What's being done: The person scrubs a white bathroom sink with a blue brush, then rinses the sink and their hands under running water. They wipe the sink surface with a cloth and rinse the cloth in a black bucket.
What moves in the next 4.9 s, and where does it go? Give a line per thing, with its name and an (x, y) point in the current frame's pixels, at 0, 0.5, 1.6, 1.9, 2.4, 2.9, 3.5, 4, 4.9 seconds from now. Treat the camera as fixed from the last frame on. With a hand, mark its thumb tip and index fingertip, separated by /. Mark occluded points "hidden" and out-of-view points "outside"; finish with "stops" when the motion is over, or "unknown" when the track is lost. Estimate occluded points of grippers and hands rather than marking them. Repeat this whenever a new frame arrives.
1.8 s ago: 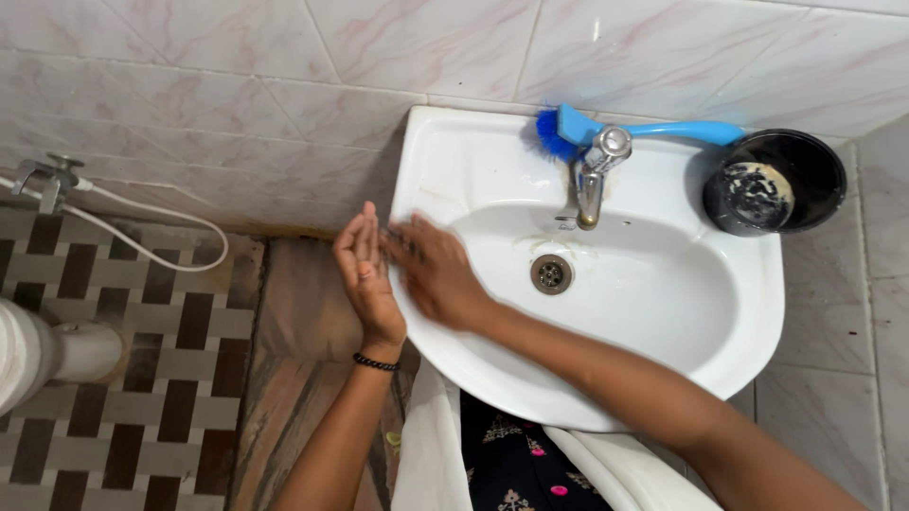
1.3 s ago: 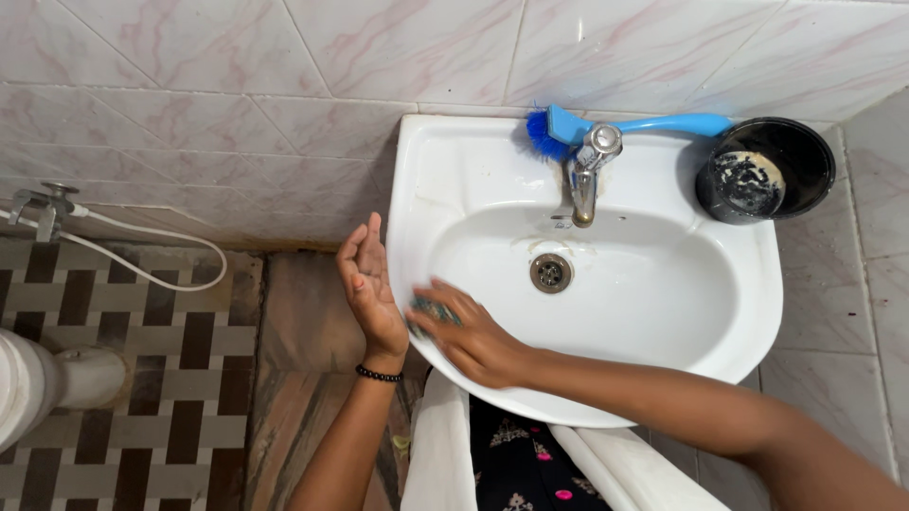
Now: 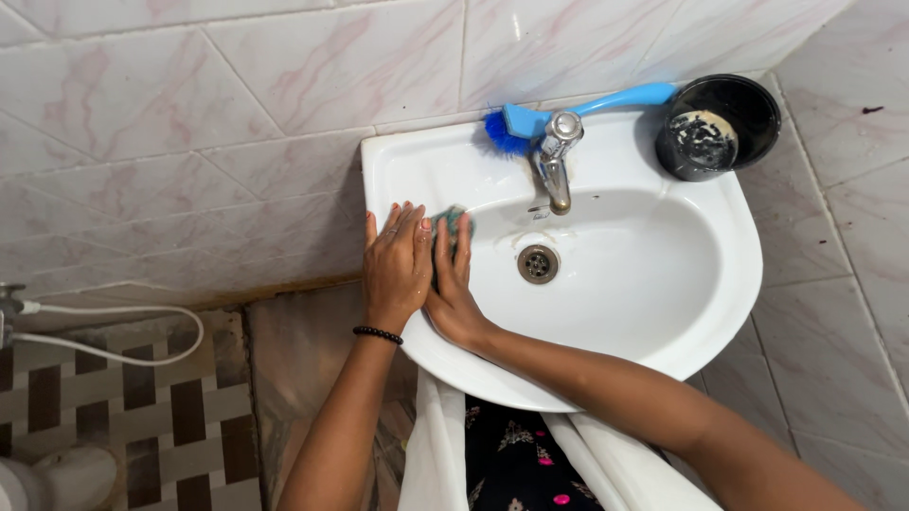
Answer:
grey-green scrubbing cloth: (450, 223) (444, 260) (489, 352) (605, 315) (559, 359) (607, 355) (670, 252) (681, 237) hidden
small black plastic bucket: (717, 128) (717, 128) (717, 128) (717, 128) (717, 128) (717, 128) (717, 128) (717, 128) (617, 115)
left hand: (426, 226)/(422, 210) (427, 227)/(420, 211) (417, 226)/(416, 220) (415, 224)/(414, 220) (418, 228)/(414, 219) (420, 229)/(415, 220) (420, 232)/(416, 222) (648, 229)/(652, 181) (610, 188)/(595, 174)
right hand: (413, 288)/(439, 224) (433, 282)/(443, 243) (492, 381)/(470, 339) (615, 370)/(589, 313) (565, 392)/(539, 357) (609, 378)/(588, 358) (671, 270)/(654, 256) (679, 262)/(685, 220) (587, 165)/(610, 131)

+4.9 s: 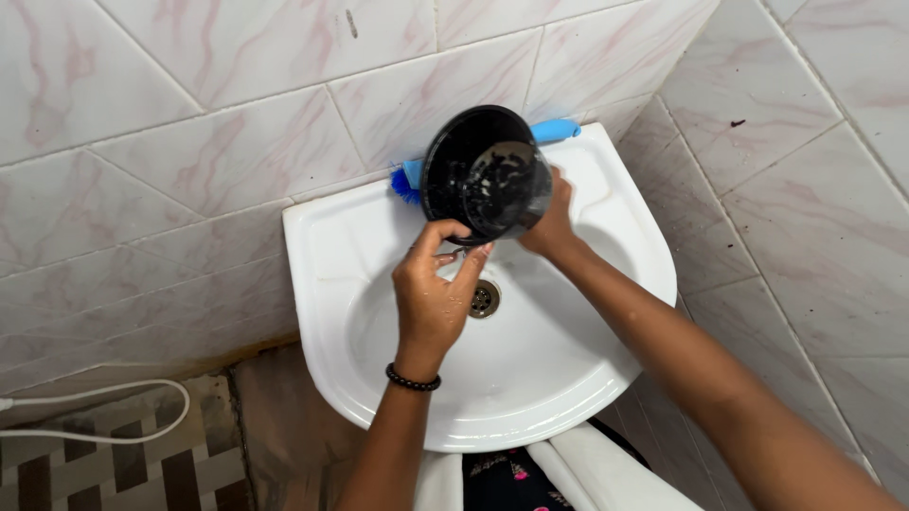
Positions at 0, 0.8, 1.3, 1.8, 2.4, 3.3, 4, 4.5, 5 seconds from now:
grey-green scrubbing cloth: hidden (556, 191) (532, 275) (509, 358) (525, 338) (388, 348) (383, 316) (554, 231) (553, 237)
small black plastic bucket: (486, 175) (430, 214) (479, 192) (544, 176) (604, 166) stops
left hand: (486, 242)/(472, 231) (436, 276)/(421, 267) (478, 260)/(460, 246) (533, 227)/(514, 208) (564, 224)/(531, 172) (362, 304)/(334, 285) (359, 303)/(340, 287) (366, 304)/(338, 286) (374, 307)/(337, 284)
right hand: (507, 203)/(521, 169) (565, 206)/(563, 182) (499, 264)/(478, 259) (512, 380)/(500, 362) (528, 357)/(518, 331) (386, 370)/(377, 328) (389, 333)/(378, 299) (542, 231)/(580, 228) (539, 240)/(572, 228)

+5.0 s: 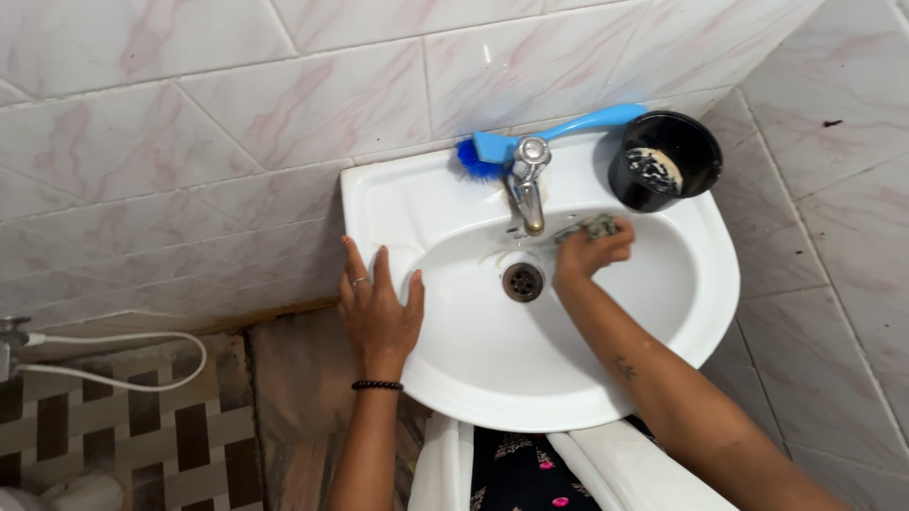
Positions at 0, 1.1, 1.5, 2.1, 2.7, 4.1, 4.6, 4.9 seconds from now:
grey-green scrubbing cloth: (598, 229) (448, 314) (500, 294) (576, 265) (572, 310) hidden (426, 268) (478, 236)
right hand: (583, 230)/(619, 221) (458, 333)/(439, 305) (577, 298)/(566, 267) (579, 302)/(556, 277) (584, 329)/(556, 308) (484, 313)/(467, 275) (447, 299)/(425, 292) (495, 259)/(465, 247)

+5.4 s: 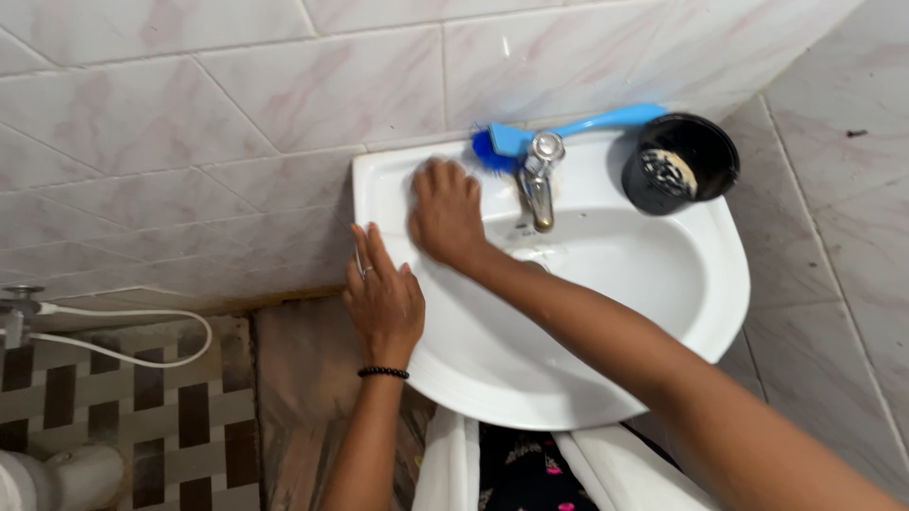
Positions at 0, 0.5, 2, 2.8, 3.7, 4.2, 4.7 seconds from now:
grey-green scrubbing cloth: (425, 173) (394, 193) (405, 175) hidden (587, 333) (485, 374) (546, 369)
left hand: (404, 267)/(368, 228) (398, 251)/(330, 231) (343, 262)/(334, 231) (353, 259)/(350, 230) (368, 259)/(371, 229) (414, 265)/(393, 237) (424, 277)/(391, 235)
right hand: (417, 215)/(415, 186) (402, 212)/(385, 190) (424, 188)/(400, 159) (389, 268)/(371, 253) (576, 354)/(559, 339) (484, 397)/(469, 366) (540, 396)/(536, 368)

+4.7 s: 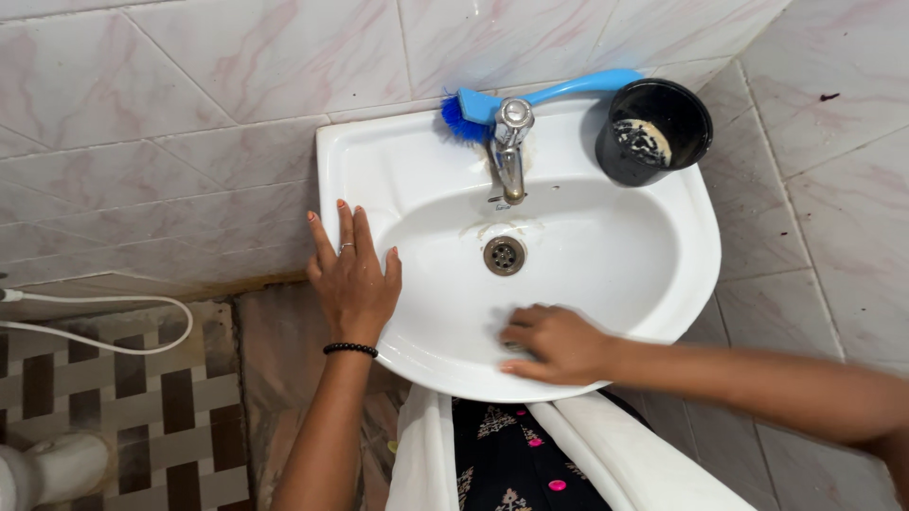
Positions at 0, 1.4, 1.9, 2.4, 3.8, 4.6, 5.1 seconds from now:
grey-green scrubbing cloth: (517, 342) (439, 309) (569, 289) (414, 302) (549, 238) (510, 281) (472, 284)
left hand: (392, 252)/(357, 210) (396, 251)/(358, 209) (400, 252)/(361, 211) (397, 252)/(358, 211) (409, 256)/(377, 203) (424, 222)/(397, 170) (424, 221)/(397, 170)
right hand: (510, 368)/(508, 341) (456, 337)/(434, 310) (579, 294)/(579, 298) (417, 324)/(404, 280) (567, 267)/(547, 253) (526, 303)/(524, 276) (462, 305)/(474, 264)

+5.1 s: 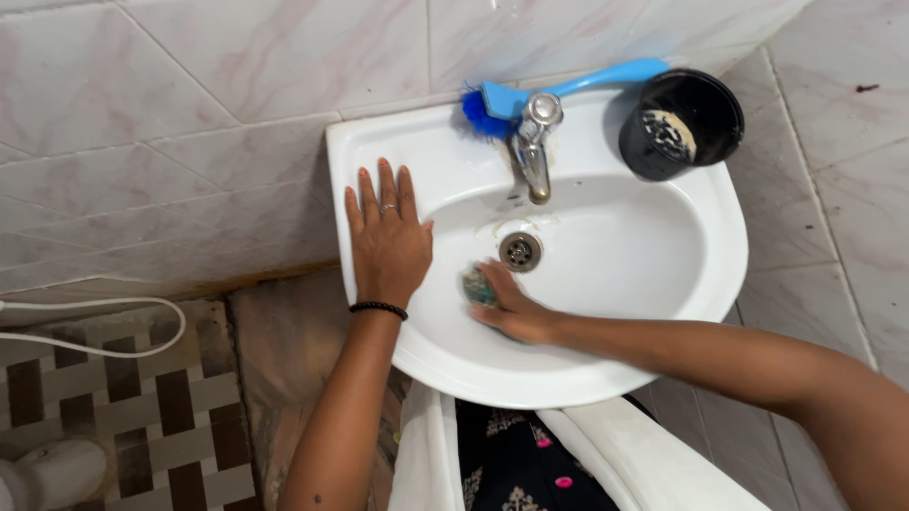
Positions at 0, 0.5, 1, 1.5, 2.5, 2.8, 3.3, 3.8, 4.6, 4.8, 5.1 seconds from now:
grey-green scrubbing cloth: (480, 285) (596, 248) (474, 343) (641, 254) (440, 250) (569, 225) (549, 273) (412, 138) (382, 222) (366, 193) (376, 195)
left hand: (431, 224)/(402, 171) (432, 220)/(399, 173) (427, 220)/(400, 170) (426, 225)/(401, 174) (431, 223)/(398, 178) (430, 222)/(398, 177) (422, 211)/(395, 180) (354, 199)/(327, 164) (346, 196)/(325, 167) (342, 196)/(328, 173) (337, 183)/(330, 173)
right hand: (470, 308)/(480, 264) (601, 277)/(588, 232) (472, 359)/(457, 334) (638, 277)/(628, 254) (456, 279)/(433, 262) (575, 268)/(566, 232) (561, 289)/(534, 281) (383, 194)/(382, 143) (403, 233)/(369, 215) (375, 197)/(348, 174) (384, 193)/(365, 177)

